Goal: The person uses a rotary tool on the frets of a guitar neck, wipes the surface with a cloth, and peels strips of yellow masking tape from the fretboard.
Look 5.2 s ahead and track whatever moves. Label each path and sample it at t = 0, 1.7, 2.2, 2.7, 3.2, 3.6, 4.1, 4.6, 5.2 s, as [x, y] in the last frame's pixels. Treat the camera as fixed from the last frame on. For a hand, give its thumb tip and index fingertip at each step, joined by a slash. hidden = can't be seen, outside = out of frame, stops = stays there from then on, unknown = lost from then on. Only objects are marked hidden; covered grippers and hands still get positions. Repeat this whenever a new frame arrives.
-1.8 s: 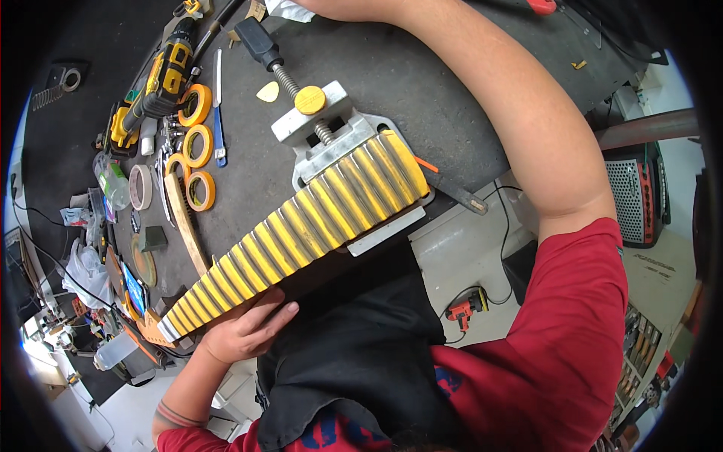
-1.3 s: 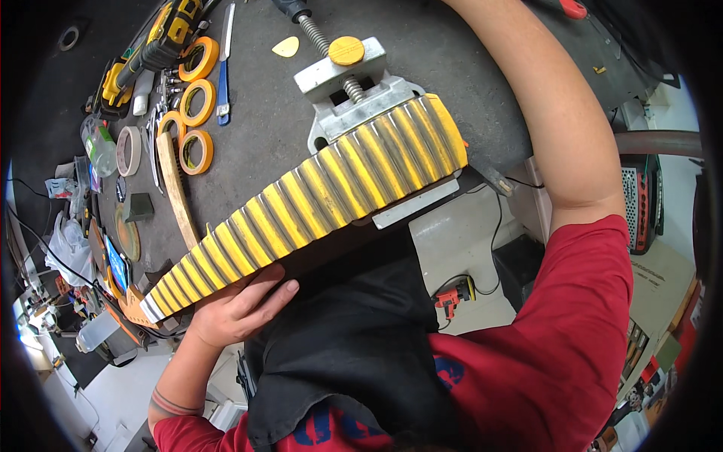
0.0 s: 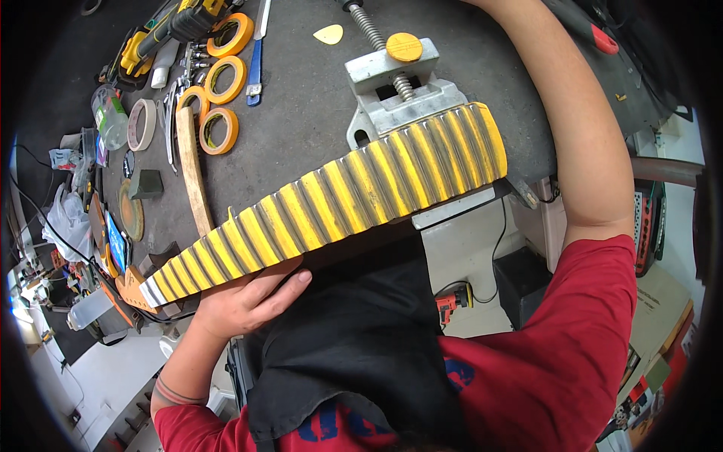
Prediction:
left hand: [276, 292]/[304, 276] [268, 266]/[236, 193] [390, 334]/[411, 331] [372, 294]/[366, 284] [350, 299]/[362, 285] [350, 297]/[364, 280] [342, 294]/[357, 275] [342, 300]/[357, 282] [343, 301]/[360, 284]

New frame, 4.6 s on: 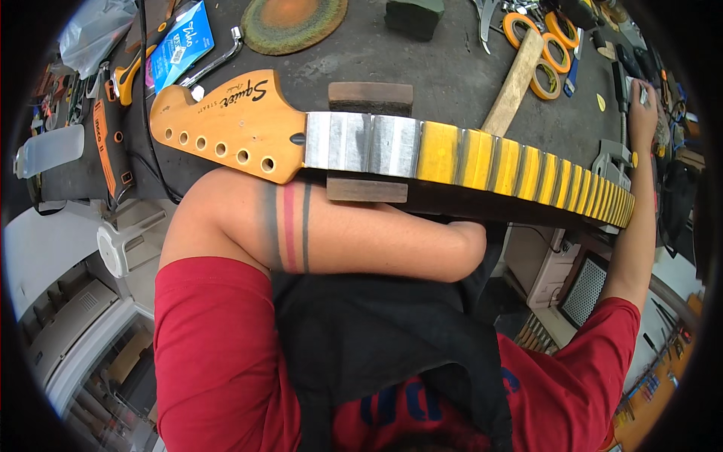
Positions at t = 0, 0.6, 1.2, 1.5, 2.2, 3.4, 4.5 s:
white cloth: [643, 96] [653, 96] [423, 215] [487, 285] [262, 254] [355, 277] [358, 272]
orange and gray rotary tool: [110, 138] [110, 138] [110, 138] [110, 138] [110, 204] [293, 174] [300, 170]
left hand: [423, 257]/[437, 246] [422, 259]/[436, 249] [439, 282]/[437, 273] [287, 372]/[306, 328] [112, 246]/[111, 187] [231, 221]/[292, 156] [231, 214]/[305, 150]
right hand: [635, 79]/[635, 77] [646, 85]/[648, 78] [447, 244]/[428, 215] [477, 270]/[469, 256] [214, 266]/[220, 226] [325, 244]/[367, 180] [334, 239]/[372, 176]

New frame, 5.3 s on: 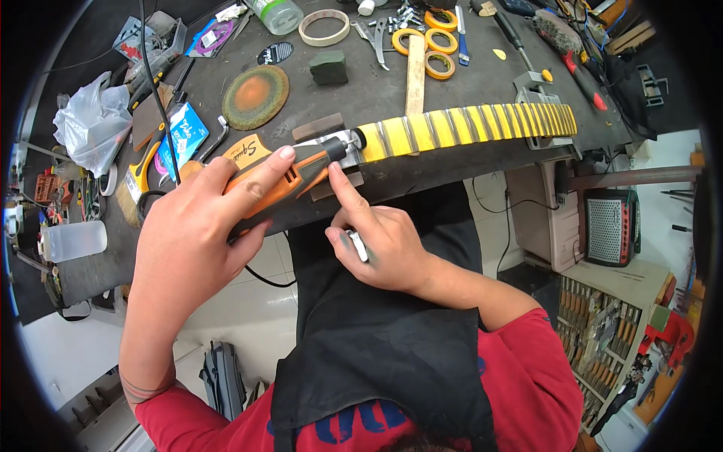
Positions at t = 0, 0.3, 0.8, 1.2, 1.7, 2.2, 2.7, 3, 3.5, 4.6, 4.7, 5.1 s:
white cloth: [357, 245] [354, 237] [349, 233] [357, 253] [335, 252] [332, 238] [335, 238] [343, 265] [327, 235] [381, 137] [361, 134] [361, 128]
orange and gray rotary tool: [288, 179] [280, 173] [276, 171] [287, 187] [255, 189] [251, 181] [251, 183] [258, 207] [249, 176] [118, 239] [122, 240] [125, 248]
left hand: [243, 225]/[283, 152] [242, 221]/[278, 146] [239, 218]/[277, 145] [244, 231]/[285, 161] [225, 235]/[249, 165] [222, 229]/[247, 159] [227, 226]/[254, 157] [224, 244]/[258, 182] [223, 224]/[241, 152] [123, 220]/[127, 233] [128, 223]/[128, 237] [133, 227]/[131, 243]
right hand: [330, 231]/[333, 159] [331, 227]/[330, 154] [324, 224]/[324, 151] [335, 239]/[333, 173] [314, 239]/[304, 167] [313, 231]/[300, 162] [313, 229]/[301, 160] [323, 250]/[304, 187] [310, 230]/[297, 158] [389, 136]/[377, 114] [382, 154]/[362, 131] [385, 179]/[359, 141]

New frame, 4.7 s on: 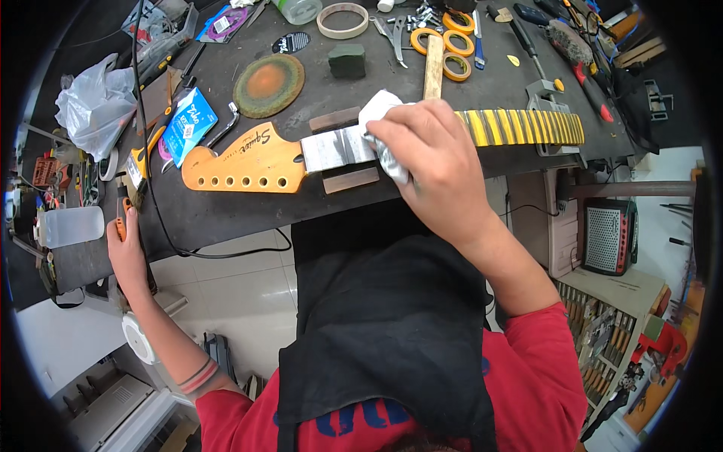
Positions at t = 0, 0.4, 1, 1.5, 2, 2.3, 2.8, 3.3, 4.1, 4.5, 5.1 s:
white cloth: [382, 130] [381, 124] [398, 227] [484, 167] [407, 122] [388, 129] [364, 143] [359, 239] [450, 253] [440, 251] [437, 251]
orange and gray rotary tool: [121, 226] [123, 234] [124, 230] [121, 233] [125, 245] [125, 253] [125, 251] [123, 249] [126, 256] stops
left hand: [128, 208]/[126, 223] [132, 213]/[129, 230] [131, 210]/[126, 228] [127, 214]/[121, 234] [128, 229]/[126, 242] [127, 236]/[130, 250] [127, 233]/[127, 248] [127, 232]/[122, 247] [132, 236]/[126, 253] stops
right hand: [400, 152]/[384, 126] [401, 177]/[380, 136] [420, 242]/[400, 216] [507, 184]/[497, 147] [417, 135]/[407, 102] [399, 153]/[382, 116] [381, 195]/[355, 146] [388, 259]/[371, 235] [455, 242]/[448, 234] [444, 243]/[440, 226] [441, 243]/[435, 224]

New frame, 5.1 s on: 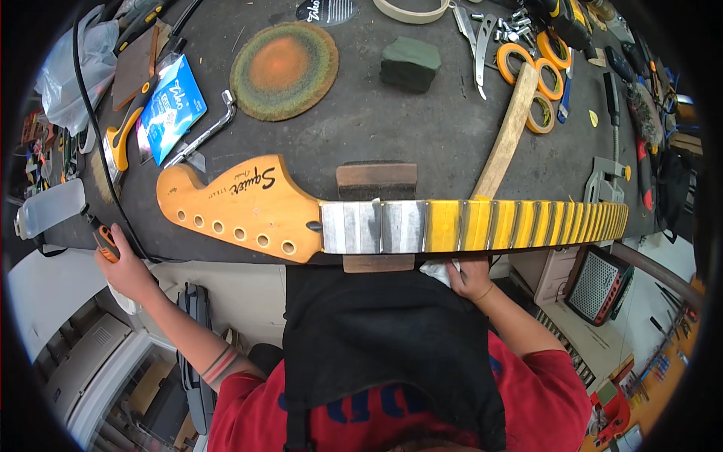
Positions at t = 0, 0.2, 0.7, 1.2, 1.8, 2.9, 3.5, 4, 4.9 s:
white cloth: [437, 271] [439, 269] [437, 269] [434, 269] [431, 264] [429, 243] [428, 237] [478, 274] hidden
orange and gray rotary tool: [107, 245] [107, 247] [107, 248] [106, 247] [106, 244] [105, 248] [106, 246] [89, 185] [83, 207]
left hand: [114, 224]/[111, 239] [112, 223]/[110, 240] [111, 222]/[109, 238] [110, 222]/[108, 238] [109, 218]/[107, 235] [106, 218]/[107, 231] [110, 214]/[109, 221] [106, 160]/[92, 167] [221, 276]/[206, 258]
right hand: [444, 263]/[443, 243] [444, 262]/[443, 244] [444, 259]/[443, 244] [440, 258]/[439, 247] [439, 252]/[439, 242] [440, 235]/[441, 222] [442, 230]/[440, 217] [483, 265]/[477, 257] [618, 100]/[620, 112]

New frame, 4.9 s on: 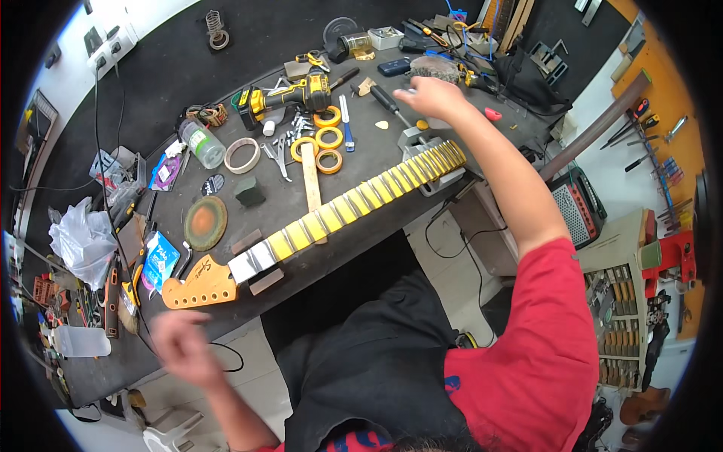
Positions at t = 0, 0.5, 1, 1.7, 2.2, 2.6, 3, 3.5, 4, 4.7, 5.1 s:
guitar neck with yellow masking tape: [319, 224] [319, 224] [334, 213] [320, 177] [340, 169] [333, 181] [327, 191] [333, 157] [320, 198] [319, 213] [316, 207]
white cloth: hidden hidden [406, 115] [475, 171] [453, 136] [441, 130] [431, 124] [467, 176] hidden hidden [411, 120]
left hand: [195, 325]/[184, 314] [320, 222]/[347, 210] [315, 217]/[337, 205] [332, 165]/[346, 158] [319, 171]/[335, 164] unknown
right hand: [393, 89]/[414, 91] [364, 96]/[382, 99] [369, 91]/[376, 93] [450, 132]/[454, 151] [420, 99]/[430, 106] [364, 105]/[371, 95] [391, 105]/[413, 114] [438, 126]/[436, 152] [369, 106]/[387, 101] [367, 109]/[377, 102] [368, 88]/[388, 103]

